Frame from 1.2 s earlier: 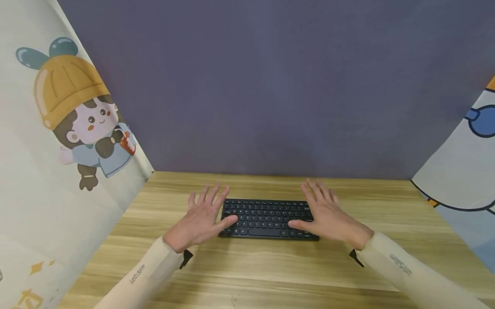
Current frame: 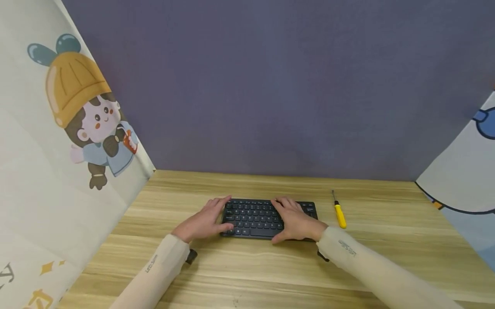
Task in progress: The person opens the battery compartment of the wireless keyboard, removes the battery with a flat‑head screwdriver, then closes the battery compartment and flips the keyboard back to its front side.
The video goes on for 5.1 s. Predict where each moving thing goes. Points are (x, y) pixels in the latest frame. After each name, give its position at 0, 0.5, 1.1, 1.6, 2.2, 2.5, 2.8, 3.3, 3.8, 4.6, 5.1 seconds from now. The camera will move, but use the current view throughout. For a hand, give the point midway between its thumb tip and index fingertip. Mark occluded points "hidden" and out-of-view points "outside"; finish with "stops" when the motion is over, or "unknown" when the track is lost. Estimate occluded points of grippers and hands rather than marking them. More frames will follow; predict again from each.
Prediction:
black wireless keyboard: (270, 220) (270, 220) (270, 217) (266, 214) (259, 213) (249, 214) (245, 210) stops
left hand: (233, 212) (233, 213) (236, 208) (229, 204) (219, 191) (208, 185) (211, 176) (220, 173) (230, 176) (229, 181) (230, 183)
right hand: (272, 222) (270, 222) (270, 218) (266, 215) (261, 214) (252, 219) (247, 217) (244, 217) (245, 219) (246, 220) (246, 213)

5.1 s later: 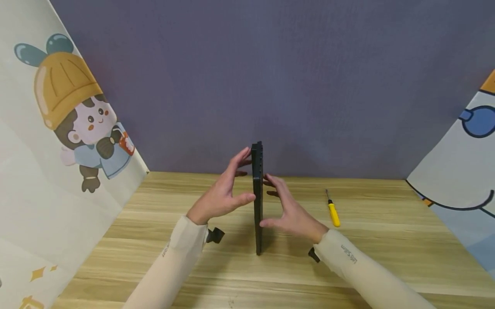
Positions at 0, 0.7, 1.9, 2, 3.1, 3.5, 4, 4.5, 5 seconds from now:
black wireless keyboard: (258, 197) (260, 197) (263, 197) (264, 197) (272, 197) (279, 198) (284, 200) stops
left hand: (254, 170) (257, 174) (262, 181) (262, 182) (272, 194) (276, 202) (276, 210) unknown
right hand: (263, 199) (269, 188) (275, 171) (276, 170) (288, 165) (299, 168) (309, 172) (313, 178) (317, 182)

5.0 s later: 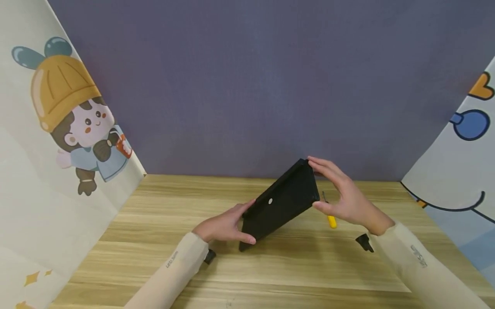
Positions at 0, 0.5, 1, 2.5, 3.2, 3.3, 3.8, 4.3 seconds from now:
black wireless keyboard: (279, 204) (274, 208) (269, 213) (265, 223) stops
left hand: (257, 221) (248, 221) (242, 219) (241, 223) (237, 221) (237, 221) (230, 219) (231, 220)
right hand: (313, 184) (311, 194) (307, 203) (302, 225) (295, 211) (293, 210) stops

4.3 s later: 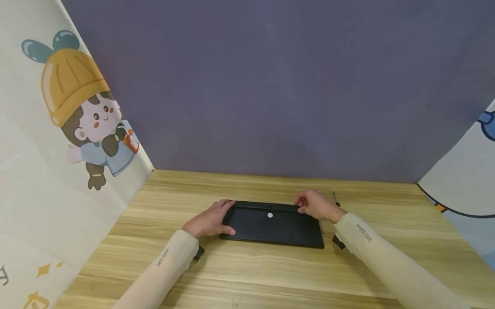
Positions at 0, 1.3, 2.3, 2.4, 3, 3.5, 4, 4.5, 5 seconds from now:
small black battery cover: (298, 209) (303, 200) (303, 192) (302, 191) (300, 197) (297, 204) (298, 193) stops
right hand: (299, 210) (305, 203) (303, 194) (301, 193) (300, 199) (298, 205) (311, 192) (339, 208) (346, 219)

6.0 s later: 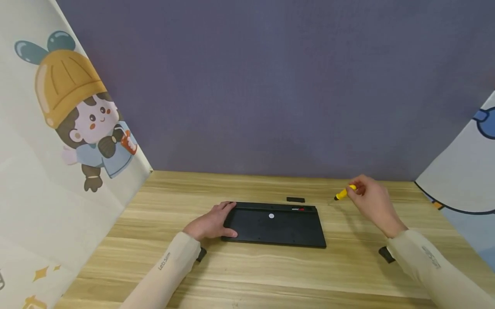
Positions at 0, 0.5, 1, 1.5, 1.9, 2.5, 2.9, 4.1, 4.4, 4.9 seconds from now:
yellow-handled screwdriver: (342, 194) (328, 186) (315, 192) (314, 193) (317, 199) (324, 192) (327, 191) (335, 187) (334, 193) (333, 203)
right hand: (352, 189) (339, 180) (325, 187) (321, 188) (328, 192) (338, 183) (342, 182) (352, 190) (350, 203) (346, 221)

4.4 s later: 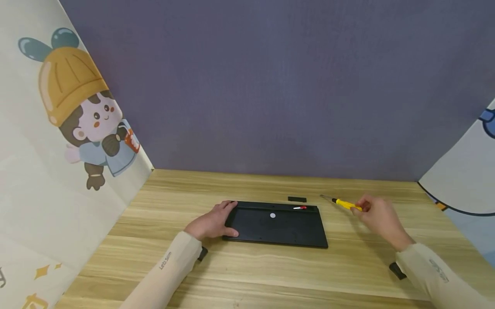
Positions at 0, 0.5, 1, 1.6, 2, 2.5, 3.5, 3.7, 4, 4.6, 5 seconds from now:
yellow-handled screwdriver: (341, 203) (340, 215) (344, 214) (347, 208) stops
right hand: (359, 212) (354, 232) (355, 230) (348, 220) (326, 220) unknown

